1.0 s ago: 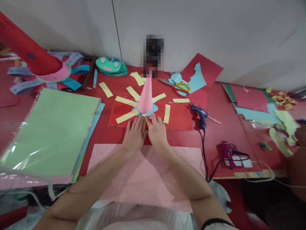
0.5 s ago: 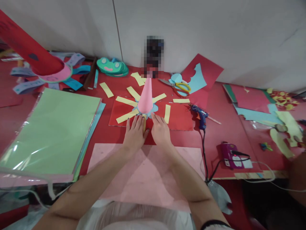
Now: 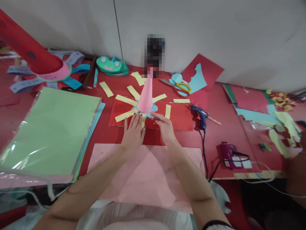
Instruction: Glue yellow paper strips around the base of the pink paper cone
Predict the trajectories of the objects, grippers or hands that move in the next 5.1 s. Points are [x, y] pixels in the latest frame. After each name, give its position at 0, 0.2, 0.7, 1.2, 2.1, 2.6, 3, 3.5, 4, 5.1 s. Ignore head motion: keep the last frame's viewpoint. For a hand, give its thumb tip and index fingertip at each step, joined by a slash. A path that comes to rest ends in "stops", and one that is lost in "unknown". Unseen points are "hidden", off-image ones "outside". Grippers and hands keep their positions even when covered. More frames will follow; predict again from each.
pink paper cone with blue flower base and yellow strips: [146, 99] [146, 99] [146, 99] [146, 99] [146, 99] [146, 99] [146, 99] [146, 99] [146, 99] [148, 88]
left hand: [143, 126]/[141, 116] [142, 126]/[141, 116] [142, 128]/[141, 117] [142, 127]/[140, 117] [142, 127]/[140, 117] [143, 128]/[141, 117] [142, 128]/[141, 117] [141, 126]/[142, 118] [140, 122]/[139, 112] [156, 93]/[147, 79]
right hand: [156, 122]/[149, 114] [158, 122]/[152, 113] [152, 127]/[144, 119] [151, 127]/[143, 119] [149, 128]/[143, 116] [149, 129]/[143, 116] [148, 130]/[142, 116] [148, 130]/[142, 116] [149, 131]/[142, 116] [175, 110]/[172, 110]

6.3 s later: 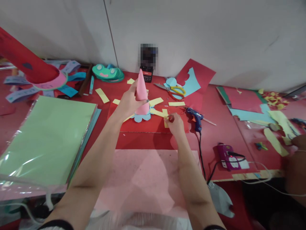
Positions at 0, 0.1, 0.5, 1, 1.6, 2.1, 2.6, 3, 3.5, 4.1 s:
yellow paper strip: [131, 81] [131, 81] [131, 81] [131, 81] [133, 79] [120, 94] [154, 124] [160, 143] [161, 145] [152, 130]
yellow paper strip: [138, 85] [138, 85] [138, 85] [138, 85] [136, 79] [125, 92] [152, 123] [175, 110] [166, 112] [165, 115]
left hand: [146, 101]/[144, 80] [149, 103]/[146, 83] [122, 79]/[125, 78] [133, 84]/[135, 80] [131, 84]/[130, 81] [114, 103]/[117, 107] [149, 126]/[147, 128] [155, 141]/[154, 142] [155, 142]/[153, 141] [150, 129]/[148, 123]
right hand: [165, 118]/[168, 118] [168, 117]/[170, 117] [169, 112]/[169, 117] [163, 113]/[162, 117] [162, 114]/[160, 118] [165, 111]/[162, 115] [153, 119]/[155, 121] [181, 106]/[183, 114] [168, 110]/[171, 114] [169, 113]/[171, 117]

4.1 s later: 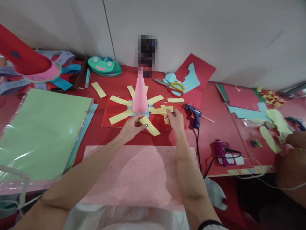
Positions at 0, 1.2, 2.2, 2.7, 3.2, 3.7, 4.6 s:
pink paper cone with blue flower base and yellow strips: [140, 98] [140, 98] [140, 98] [140, 98] [139, 93] [138, 89] [140, 93]
yellow paper strip: [150, 127] [114, 90] [116, 87] stops
yellow paper strip: [163, 111] [170, 105] [153, 126] [161, 118] [156, 121] [157, 123] [155, 125]
left hand: [147, 125]/[146, 119] [103, 81]/[105, 84] [141, 114]/[143, 112] [134, 111]/[132, 104] unknown
right hand: [167, 109]/[169, 113] [174, 105]/[176, 108] [156, 125]/[160, 122] [163, 118]/[165, 118] [163, 113]/[166, 117] [163, 116]/[164, 116] [162, 118]/[164, 118]

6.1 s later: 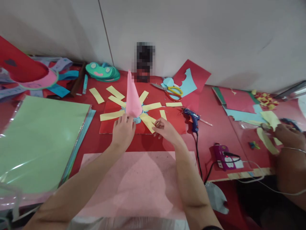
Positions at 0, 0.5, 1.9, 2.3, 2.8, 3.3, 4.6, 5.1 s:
yellow paper strip: [174, 104] [174, 104] [174, 104] [167, 106] [168, 96] [147, 124] [130, 130] [132, 131]
yellow paper strip: [149, 124] [145, 129] stops
left hand: [133, 123]/[134, 122] [132, 123]/[132, 116] [132, 123]/[132, 116] [132, 124]/[132, 116] [135, 120]/[139, 114] [139, 126]/[140, 121] [128, 120]/[127, 112] [132, 122]/[126, 116]
right hand: [151, 127]/[155, 125] [173, 112]/[169, 110] [169, 104]/[167, 105] [169, 104]/[166, 105] [174, 91]/[176, 92] [155, 117]/[158, 118] [138, 136]/[135, 135] [151, 123]/[149, 124]

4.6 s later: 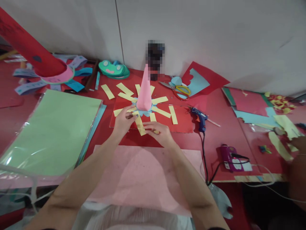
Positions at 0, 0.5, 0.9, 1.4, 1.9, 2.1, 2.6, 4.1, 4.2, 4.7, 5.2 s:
yellow paper strip: [173, 114] [173, 114] [173, 114] [174, 113] [177, 109] [168, 105] [142, 120] [154, 125] stops
yellow paper strip: [140, 123] [140, 125] [139, 125] [137, 125] [138, 127] [139, 117] [139, 117] [139, 121] [139, 121] [142, 117] [144, 119]
left hand: [136, 115]/[136, 107] [140, 117]/[135, 112] [140, 124]/[137, 116] [138, 123]/[135, 115] [140, 118]/[140, 117] [147, 122]/[150, 125] [149, 119]/[146, 123] [142, 122]/[138, 122] [141, 125]/[138, 122] [135, 129]/[144, 120] [134, 128]/[145, 122]
right hand: [146, 130]/[143, 129] [159, 119]/[157, 120] [173, 117]/[175, 115] [174, 120]/[176, 113] [180, 113]/[181, 111] [175, 113]/[177, 112] [151, 124]/[152, 121] [156, 118]/[158, 123] stops

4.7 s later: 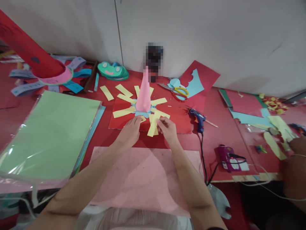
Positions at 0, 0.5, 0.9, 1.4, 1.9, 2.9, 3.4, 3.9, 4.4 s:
yellow paper strip: [153, 125] [154, 125] [155, 125] [148, 128] [148, 128] [157, 122] [148, 127] stops
yellow paper strip: [142, 119] [143, 120] [142, 119] [143, 129] [145, 130] [146, 141] stops
left hand: [134, 131]/[144, 121] [134, 130]/[145, 123] [137, 122]/[141, 121] [144, 121]/[142, 119] [146, 123]/[144, 119] [142, 131]/[145, 134] [149, 125]/[146, 125] stops
right hand: [156, 119]/[158, 124] [157, 119]/[158, 124] [157, 118]/[159, 123] [149, 124]/[151, 127] [149, 124]/[153, 126] [160, 117]/[162, 121] [150, 122]/[152, 125] [153, 120]/[153, 124] [154, 120]/[154, 123]

